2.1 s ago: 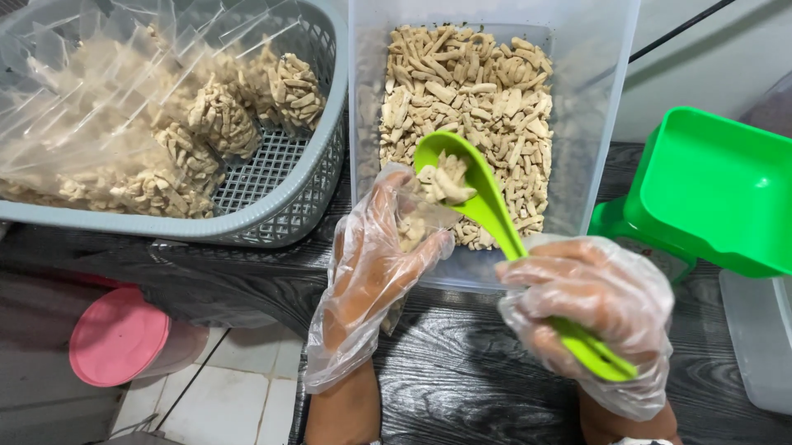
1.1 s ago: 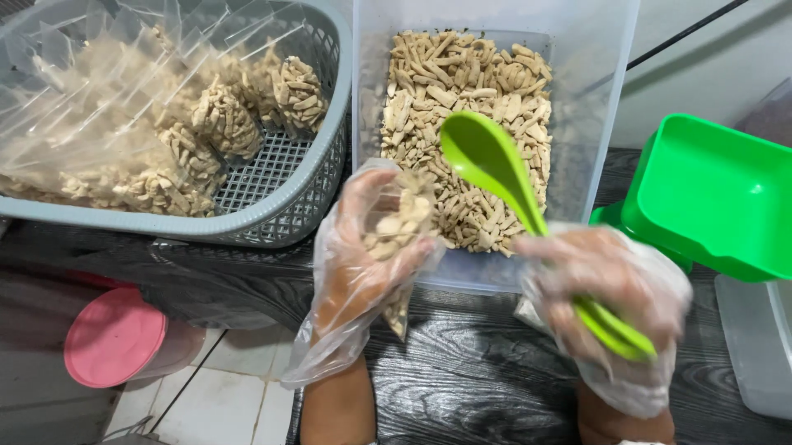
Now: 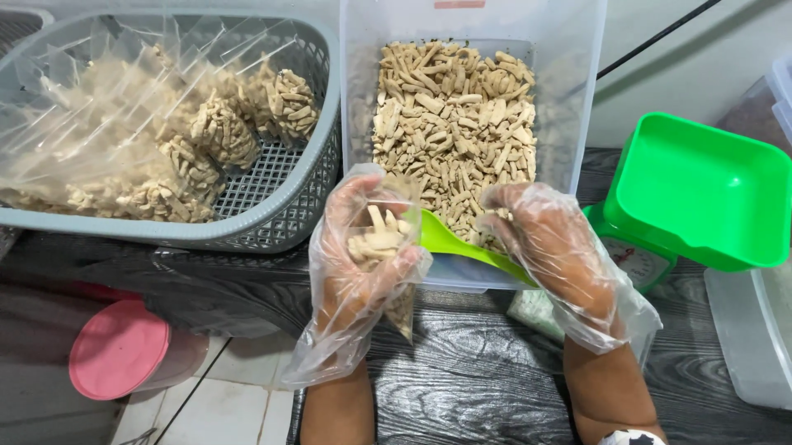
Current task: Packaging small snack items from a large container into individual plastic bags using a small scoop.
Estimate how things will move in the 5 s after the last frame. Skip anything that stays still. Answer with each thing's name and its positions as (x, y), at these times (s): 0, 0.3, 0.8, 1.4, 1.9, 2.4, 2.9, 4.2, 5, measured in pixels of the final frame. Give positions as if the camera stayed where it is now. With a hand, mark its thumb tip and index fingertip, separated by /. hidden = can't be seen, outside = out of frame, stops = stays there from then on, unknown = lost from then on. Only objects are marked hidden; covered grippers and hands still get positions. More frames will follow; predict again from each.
small clear plastic snack bag: (389, 245) (418, 248) (474, 269) (471, 274) (537, 191) (523, 185) (525, 198) (529, 193) (529, 221)
left hand: (414, 255)/(377, 180) (459, 258)/(419, 186) (498, 316)/(478, 201) (495, 303)/(492, 226) (438, 215)/(431, 186) (437, 208)/(422, 198) (433, 215)/(427, 203) (471, 252)/(419, 175) (498, 269)/(475, 206)
right hand: (486, 223)/(490, 206) (500, 266)/(503, 222) (509, 281)/(500, 260) (510, 259)/(507, 260) (649, 185)/(647, 189) (632, 192)/(624, 204) (638, 204)/(622, 216) (643, 188)/(642, 188) (600, 211)/(614, 218)

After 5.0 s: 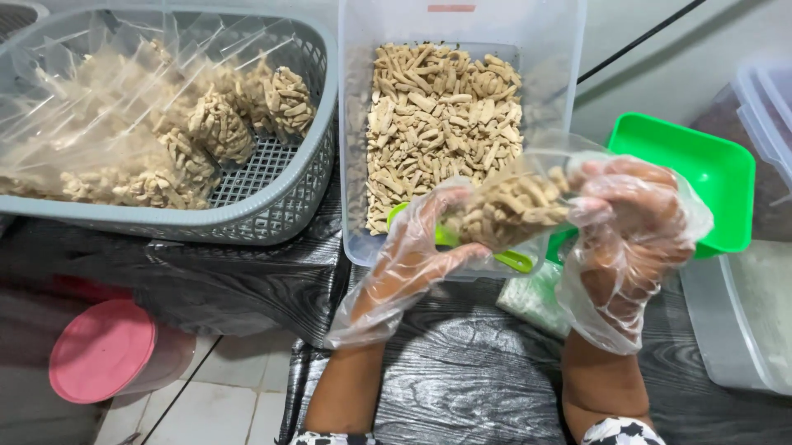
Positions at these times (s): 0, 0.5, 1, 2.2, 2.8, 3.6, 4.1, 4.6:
small clear plastic snack bag: (517, 204) (651, 166) (699, 143) (688, 148) (726, 137) (470, 317) stops
left hand: (489, 252)/(466, 193) (628, 230)/(631, 145) (688, 161)/(689, 107) (666, 166)/(675, 93) (740, 158)/(730, 96) (482, 323)/(479, 294) (448, 315)/(454, 303) (449, 313)/(452, 307)
right hand: (581, 189)/(594, 196) (769, 112)/(783, 119) (771, 102)/(783, 95) (760, 132)/(790, 103) outside (503, 316)/(498, 310) (497, 312)/(487, 305) (496, 312)/(487, 306)

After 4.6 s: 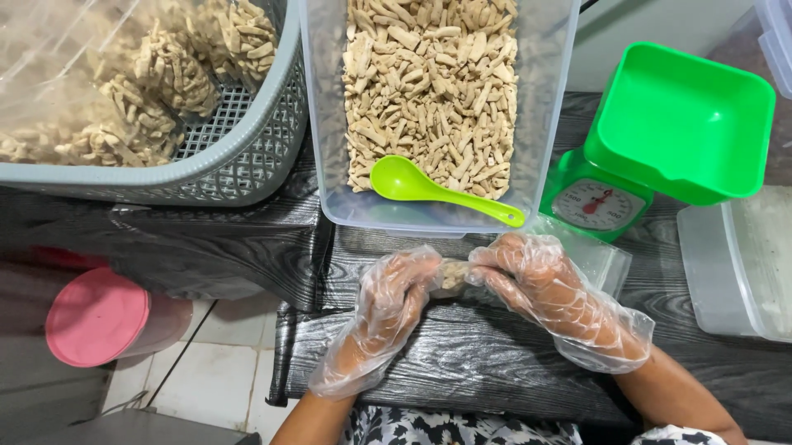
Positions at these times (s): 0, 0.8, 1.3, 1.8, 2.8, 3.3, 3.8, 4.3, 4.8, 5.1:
small clear plastic snack bag: (453, 277) (430, 315) (427, 301) (139, 29) (171, 58) (184, 74) stops
small clear plastic snack bag: hidden hidden hidden hidden hidden hidden hidden hidden (576, 262) (561, 235)
left hand: (434, 272)/(436, 265) (427, 285)/(443, 266) (442, 350)/(411, 264) (90, 63)/outside (172, 96)/(199, 100) (153, 133)/(167, 98) (515, 295)/(536, 246) (533, 233)/(571, 246) (541, 297)/(554, 228) (526, 315)/(533, 247)
right hand: (482, 269)/(472, 263) (440, 342)/(439, 341) (446, 265)/(441, 286) outside (171, 54)/(126, 3) (535, 188)/(518, 162) (561, 305)/(575, 234) (577, 310)/(577, 261) (579, 291)/(579, 283) (552, 192)/(550, 162)

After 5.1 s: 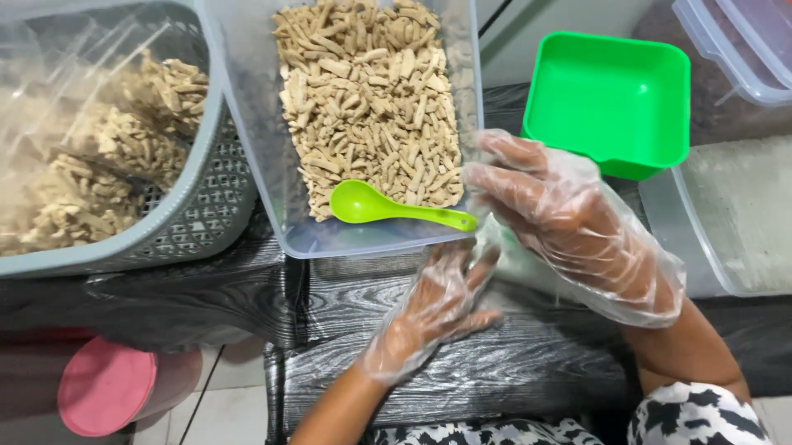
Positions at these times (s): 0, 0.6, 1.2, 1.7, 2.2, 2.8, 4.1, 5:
lime green plastic scoop: (394, 210) (394, 210) (394, 210) (394, 210) (393, 208) (351, 201) (354, 189) (345, 201)
small clear plastic snack bag: (501, 235) (444, 289) (388, 275) (326, 272) (284, 261) (282, 259) (285, 254) (284, 247)
left hand: (503, 313)/(497, 245) (458, 355)/(386, 279) (432, 320)/(362, 200) (363, 247)/(312, 192) (308, 228)/(256, 195) (305, 227)/(256, 194) (311, 226)/(261, 193) (312, 226)/(261, 193)
right hand: (488, 195)/(475, 168) (454, 271)/(434, 243) (417, 292)/(398, 242) (394, 236)/(389, 210) (416, 224)/(416, 204) (384, 201)/(376, 193) (376, 193)/(361, 178) (367, 215)/(345, 211)

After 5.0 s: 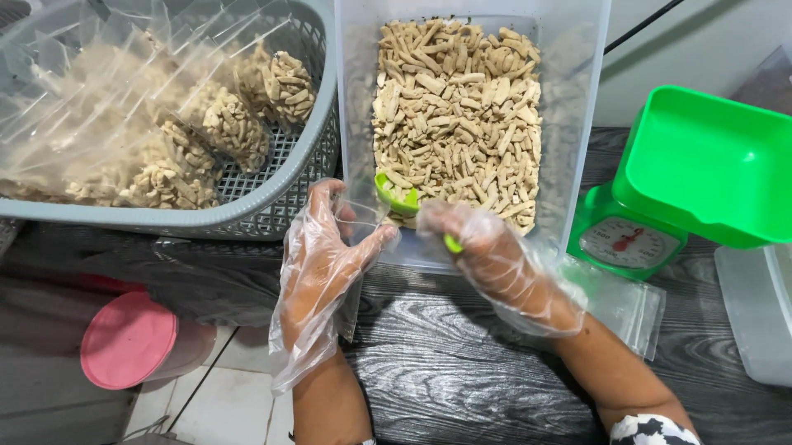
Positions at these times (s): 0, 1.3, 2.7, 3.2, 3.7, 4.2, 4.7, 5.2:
lime green plastic scoop: (421, 213) (450, 200) (472, 190) (512, 199) (518, 230) (491, 226) (507, 217) (492, 214)
small clear plastic snack bag: (356, 247) (360, 246) (366, 238) (392, 232) (415, 232) (419, 226) (416, 225) (409, 225)
left hand: (389, 232)/(343, 191) (389, 234)/(343, 193) (395, 234)/(349, 191) (395, 225)/(391, 191) (443, 251)/(409, 204) (390, 208)/(450, 245) (452, 248)/(398, 192) (366, 199)/(436, 244)
right hand: (443, 231)/(421, 223) (455, 211)/(454, 202) (477, 223)/(475, 210) (557, 230)/(563, 214) (551, 269)/(561, 246) (542, 312)/(520, 293) (559, 298)/(534, 296) (509, 185)/(518, 183)

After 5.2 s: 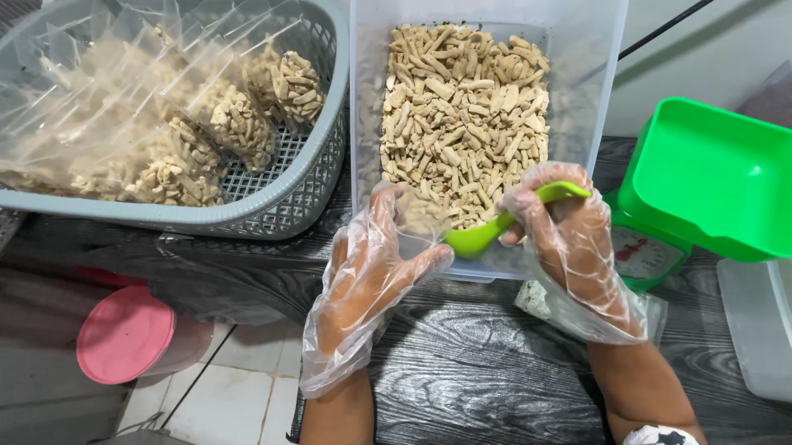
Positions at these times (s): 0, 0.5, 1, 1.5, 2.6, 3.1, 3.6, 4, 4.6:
lime green plastic scoop: (502, 222) (531, 224) (498, 206) (506, 213) (535, 209) (496, 231) (537, 217) (524, 218) (540, 208)
left hand: (374, 202)/(446, 250) (434, 242)/(410, 205) (452, 253)/(401, 190) (441, 245)/(426, 224) (400, 219)/(447, 253) (379, 209)/(451, 253) (450, 246)/(398, 188) (458, 251)/(398, 186) (450, 247)/(405, 206)
right hand: (518, 193)/(527, 192) (547, 207)/(544, 202) (527, 185)/(538, 182) (523, 193)/(520, 192) (563, 250)/(590, 239) (522, 328)/(524, 322) (577, 304)/(550, 296) (537, 185)/(554, 179) (551, 179)/(573, 173)

